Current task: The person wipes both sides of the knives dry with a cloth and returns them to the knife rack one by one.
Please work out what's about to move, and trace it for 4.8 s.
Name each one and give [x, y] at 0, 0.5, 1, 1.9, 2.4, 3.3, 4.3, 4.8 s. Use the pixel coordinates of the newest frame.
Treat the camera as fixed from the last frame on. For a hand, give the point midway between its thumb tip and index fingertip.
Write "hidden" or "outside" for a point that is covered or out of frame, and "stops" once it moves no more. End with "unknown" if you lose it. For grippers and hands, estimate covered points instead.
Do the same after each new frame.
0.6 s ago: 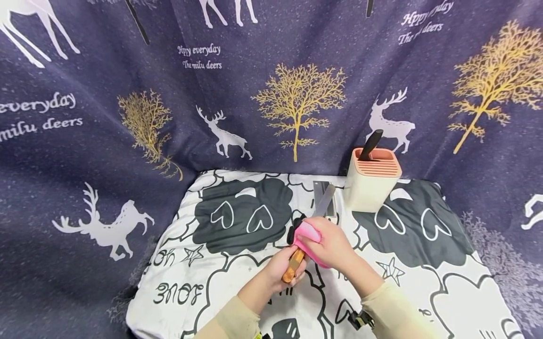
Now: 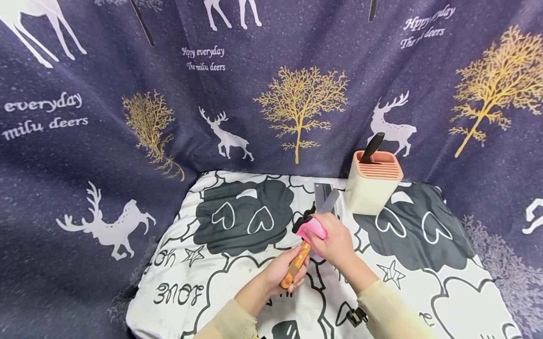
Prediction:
long knife with orange wooden handle: [309, 239] [311, 241] [313, 249] [309, 251] [300, 231] [304, 217] [300, 219] [296, 217]
pink and black cloth: [311, 229] [319, 221] [337, 209] [360, 214] [347, 225] [309, 246] [297, 269] [312, 278]
left hand: [303, 255] [303, 259] [306, 266] [299, 268] [296, 244] [300, 232] [299, 231] [294, 229]
right hand: [307, 225] [317, 215] [335, 205] [359, 203] [344, 213] [302, 241] [292, 271] [305, 276]

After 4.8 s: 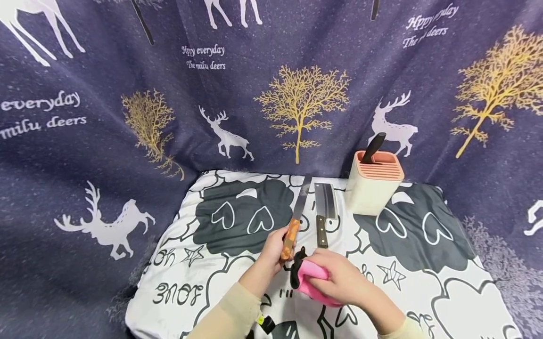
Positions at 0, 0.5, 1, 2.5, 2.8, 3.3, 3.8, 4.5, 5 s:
pink and black cloth: [312, 280] [345, 247] [313, 229] [299, 251] [293, 261] [297, 274] [328, 232] [309, 242] [304, 249]
right hand: [305, 277] [343, 234] [313, 219] [293, 253] [289, 265] [293, 270] [319, 223] [299, 240] [297, 251]

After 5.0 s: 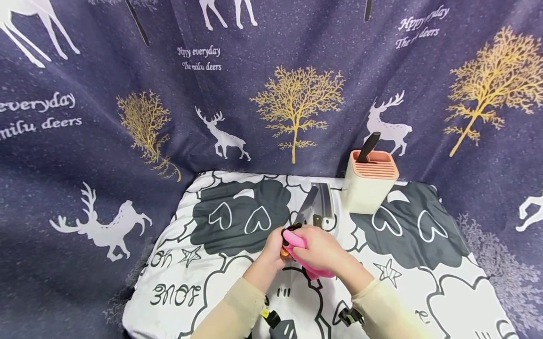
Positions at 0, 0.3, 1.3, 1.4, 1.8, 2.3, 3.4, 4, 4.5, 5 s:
long knife with orange wooden handle: [299, 220] [295, 219] [283, 212] [284, 213] [284, 218] [290, 221] [286, 205] [282, 186] [296, 163] [333, 143]
pink and black cloth: [300, 248] [297, 257] [316, 267] [324, 262] [372, 243] [397, 241] [401, 248] [395, 245] stops
left hand: [293, 232] [293, 229] [284, 231] [282, 232] [281, 238] [284, 241] [270, 223] [261, 193] [276, 163] [314, 135]
right hand: [294, 250] [289, 259] [310, 271] [321, 265] [367, 241] [400, 226] [389, 234] [390, 227] [384, 196] [373, 186]

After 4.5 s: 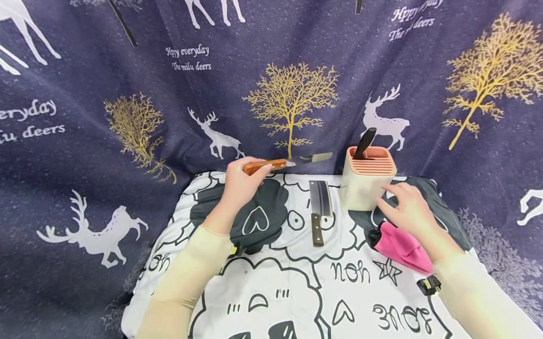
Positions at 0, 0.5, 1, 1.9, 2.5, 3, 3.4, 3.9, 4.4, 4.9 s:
long knife with orange wooden handle: [289, 163] [325, 141] [346, 134] [372, 144] [381, 152] [375, 156] [371, 158] [364, 158] [357, 160] [357, 160]
left hand: [268, 164] [305, 134] [336, 114] [377, 111] [387, 129] [382, 138] [377, 141] [367, 147] [344, 157] [311, 206]
right hand: [381, 194] [369, 183] [365, 180] [365, 180] [365, 181] [366, 180] [366, 180] [365, 180] [366, 181] [378, 200]

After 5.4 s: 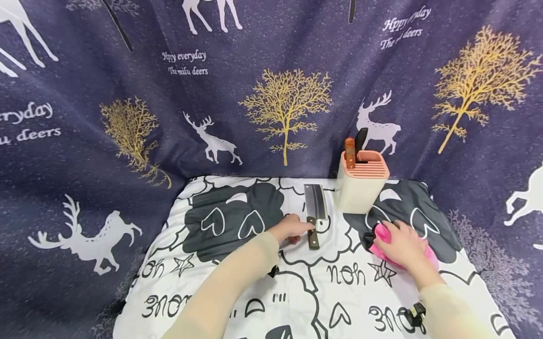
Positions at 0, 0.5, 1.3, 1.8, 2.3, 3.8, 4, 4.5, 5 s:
cleaver with dark wooden handle: [314, 210] [314, 210] [314, 210] [314, 210] [313, 211] [310, 212] [310, 212] [309, 211] [301, 209]

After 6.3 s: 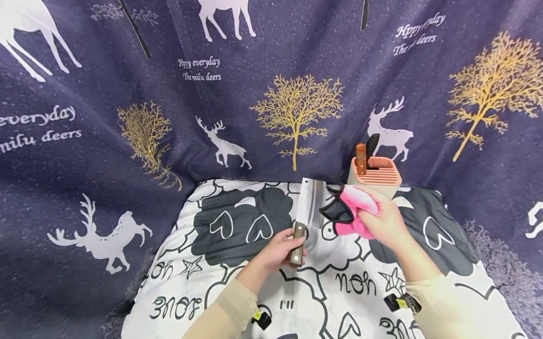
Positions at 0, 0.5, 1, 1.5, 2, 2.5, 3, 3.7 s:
pink and black cloth: [350, 209] [299, 217] [295, 219] [297, 217] [310, 204] [319, 195] [325, 193] [318, 196]
cleaver with dark wooden handle: [308, 214] [312, 208] [310, 205] [309, 206] [312, 229] [316, 232] [317, 234] [301, 228]
left hand: [304, 240] [308, 244] [305, 244] [303, 242] [308, 252] [309, 257] [308, 261] [297, 251]
right hand: [358, 200] [304, 213] [298, 218] [301, 212] [313, 200] [322, 190] [326, 185] [322, 191]

